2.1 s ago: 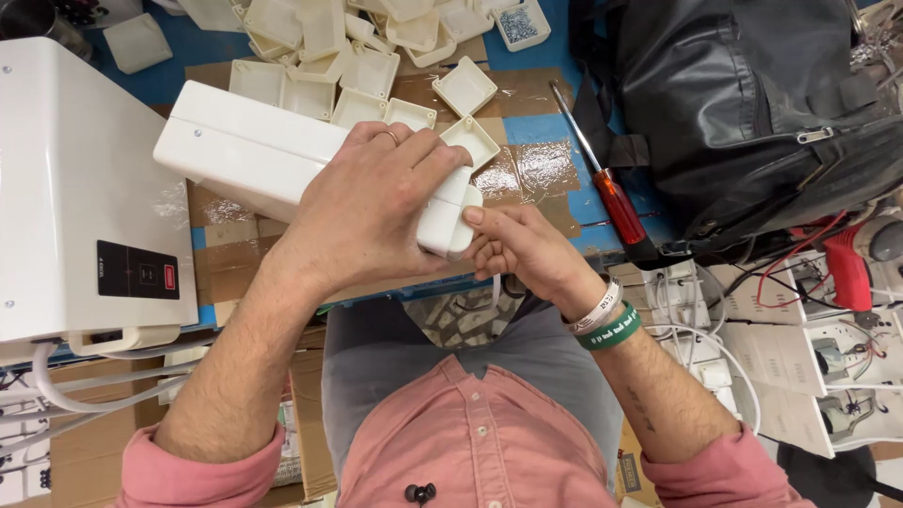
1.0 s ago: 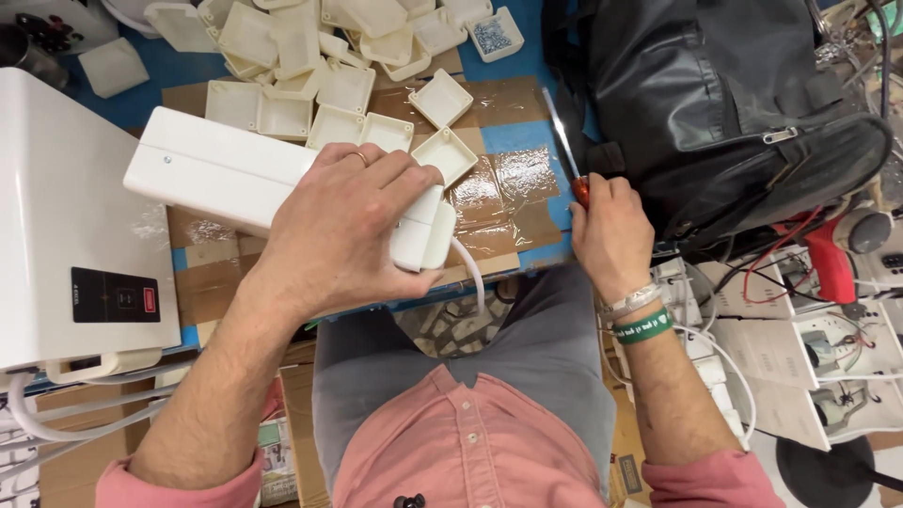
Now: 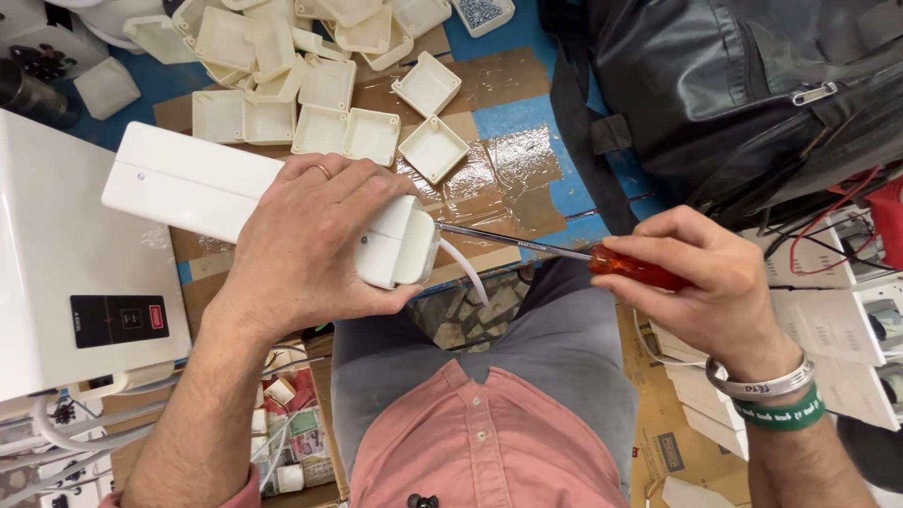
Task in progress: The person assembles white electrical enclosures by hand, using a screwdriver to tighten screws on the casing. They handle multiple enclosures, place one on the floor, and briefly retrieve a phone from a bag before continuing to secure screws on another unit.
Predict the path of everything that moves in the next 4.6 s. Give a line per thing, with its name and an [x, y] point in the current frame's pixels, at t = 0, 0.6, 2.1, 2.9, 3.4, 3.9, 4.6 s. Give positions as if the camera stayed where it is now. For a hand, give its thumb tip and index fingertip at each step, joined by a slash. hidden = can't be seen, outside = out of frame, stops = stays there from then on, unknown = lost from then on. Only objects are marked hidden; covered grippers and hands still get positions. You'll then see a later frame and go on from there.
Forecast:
red-handled screwdriver: [581, 255] [577, 256] [556, 321] [547, 318] [553, 321] [557, 322] [553, 315]
right hand: [607, 282]/[611, 238] [602, 278]/[599, 257] [581, 343]/[582, 319] [573, 329]/[571, 325] [575, 340]/[578, 333] [576, 330]/[568, 332] [569, 336]/[572, 313]

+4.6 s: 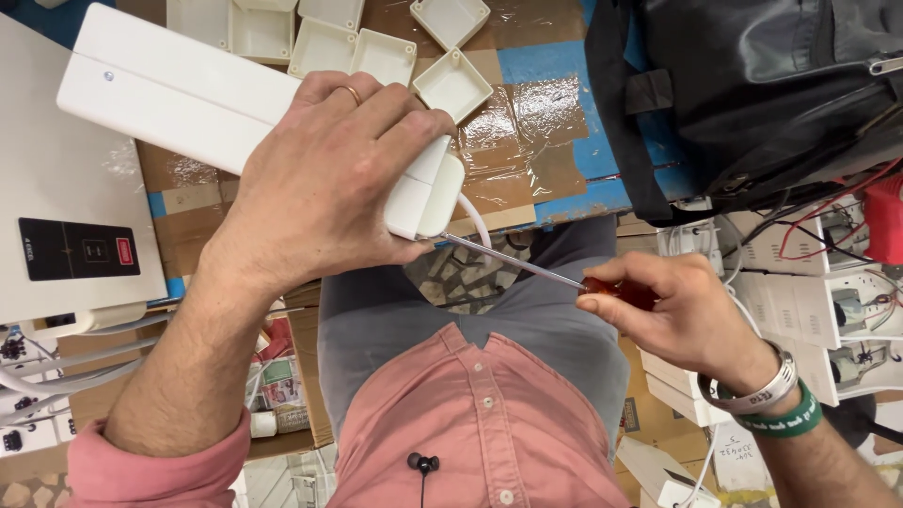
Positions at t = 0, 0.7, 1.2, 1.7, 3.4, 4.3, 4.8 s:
white electrical enclosure with cable: [258, 124] [265, 102] [154, 140] [171, 121] outside [764, 411] [651, 413]
red-handled screwdriver: [567, 281] [559, 274] [630, 196] [603, 52] stops
left hand: [421, 235]/[445, 123] [425, 240]/[443, 118] [420, 242]/[438, 123] [404, 228]/[422, 118] [719, 484]/outside [611, 358]/[652, 308] [604, 353]/[609, 332]
right hand: [588, 303]/[593, 279] [592, 296]/[589, 290] [633, 228]/[648, 204] [436, 194]/[443, 173] outside [746, 438]/[712, 415] [701, 465]/[691, 456]

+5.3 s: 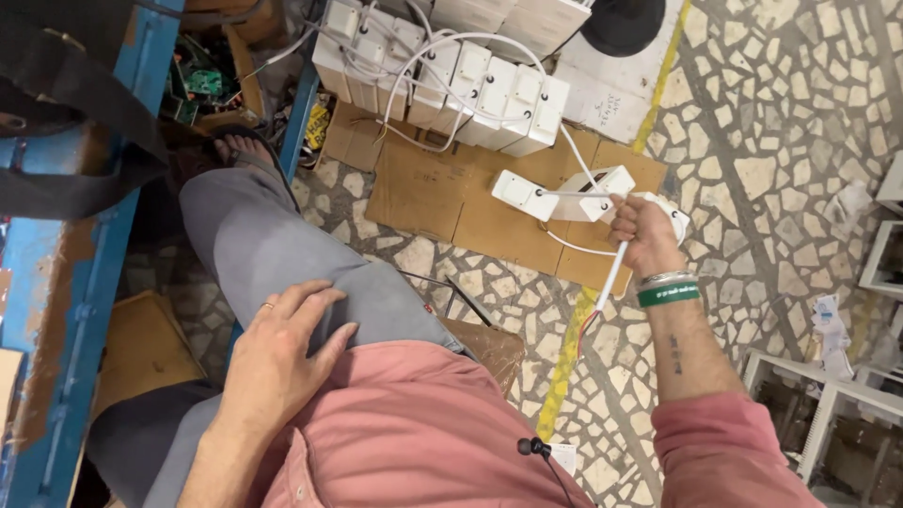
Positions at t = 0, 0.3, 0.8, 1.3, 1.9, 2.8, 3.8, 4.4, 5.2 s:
white electrical enclosure with cable: [525, 196] [536, 188] [550, 187] stops
left hand: [347, 331]/[333, 297] [352, 332]/[339, 295] [332, 342]/[309, 317] [254, 313]/[264, 299] [239, 320]/[258, 295] [199, 406]/[157, 383] [387, 161]/[402, 161] [377, 157]/[404, 148] [379, 166]/[400, 161]
right hand: [629, 197]/[613, 198] [630, 188]/[614, 185] [499, 203]/[528, 192] [163, 340]/[155, 309] [198, 352]/[203, 329] [43, 317]/[48, 299] [344, 150]/[378, 96] [338, 160]/[366, 110] [339, 167]/[360, 119]

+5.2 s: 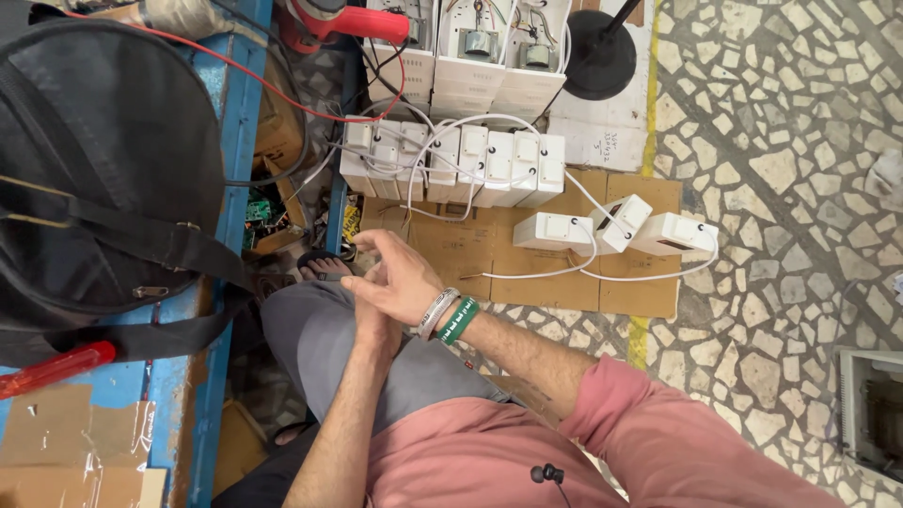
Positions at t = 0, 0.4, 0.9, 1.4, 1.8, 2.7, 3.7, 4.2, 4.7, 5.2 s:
left hand: [384, 264]/[401, 253] [379, 267]/[399, 257] [374, 272]/[385, 258] [374, 270]/[385, 261] [370, 277]/[381, 267] outside outside unknown
right hand: [348, 283]/[360, 238] [347, 289]/[359, 245] [337, 297]/[345, 252] [338, 299]/[346, 253] [338, 305]/[346, 258] [5, 465]/outside outside outside unknown

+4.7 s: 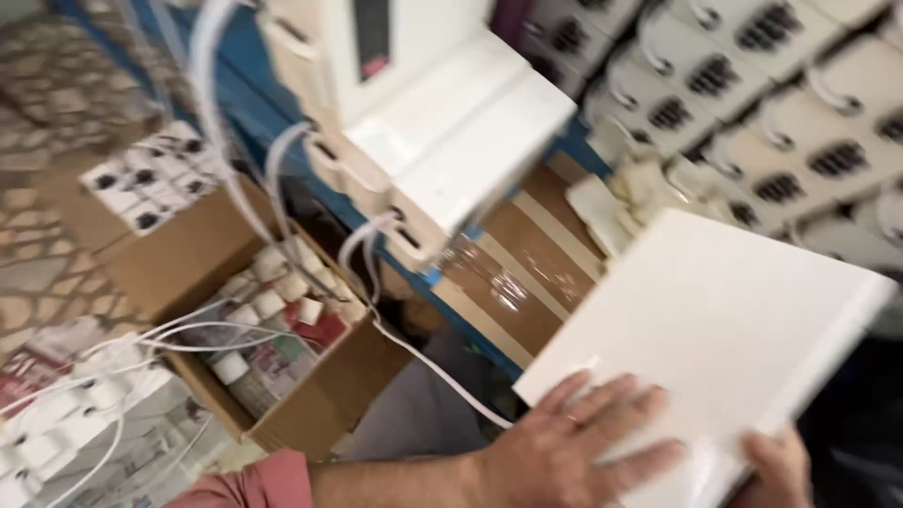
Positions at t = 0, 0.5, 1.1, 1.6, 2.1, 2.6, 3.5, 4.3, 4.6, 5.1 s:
white electrical enclosure with cable: [705, 360] [639, 328] [650, 320] [646, 312] [656, 314] [651, 306] [606, 298] [662, 313] [676, 319] [675, 297]
left hand: outside/[681, 470] [618, 481]/[616, 402] [626, 399]/[648, 348] [645, 385]/[663, 330] [644, 383]/[662, 327] [638, 379]/[658, 324] [628, 384]/[653, 329] [625, 387]/[661, 335] [639, 393]/[666, 341] [644, 370]/[665, 320]

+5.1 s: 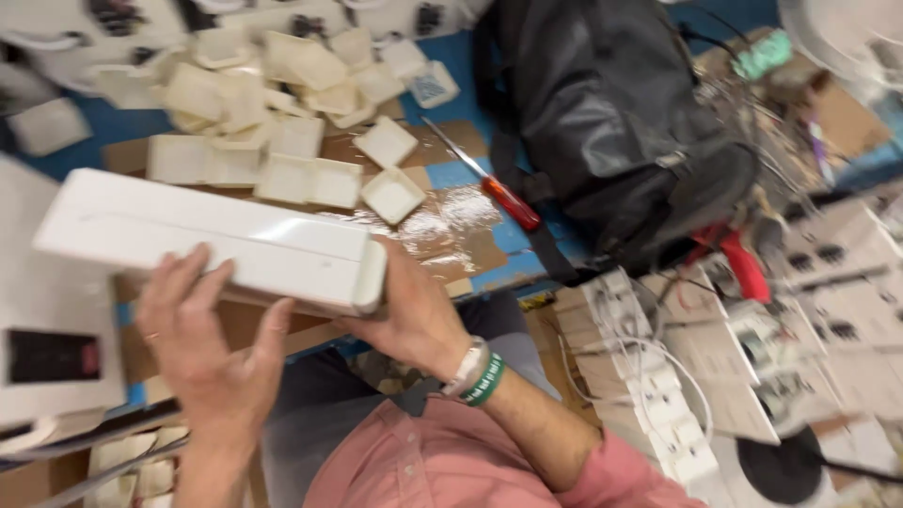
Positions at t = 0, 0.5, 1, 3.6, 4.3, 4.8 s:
white electrical enclosure with cable: [212, 243] [252, 269] [221, 248] [314, 256] [347, 263] hidden
black duffel bag: [621, 120] [621, 120] [621, 120] [617, 122] [599, 142] [599, 142]
black smartphone: hidden hidden hidden [757, 77] [715, 56] [724, 45]
left hand: [287, 303]/[224, 273] [298, 320]/[228, 286] [277, 310]/[216, 273] [436, 357]/[428, 324] [512, 324]/[505, 299] [500, 337]/[495, 319]
right hand: [338, 325]/[358, 236] [347, 335]/[360, 262] [341, 335]/[366, 247] [741, 161]/[716, 175] [703, 93]/[708, 65] [710, 93]/[718, 58]

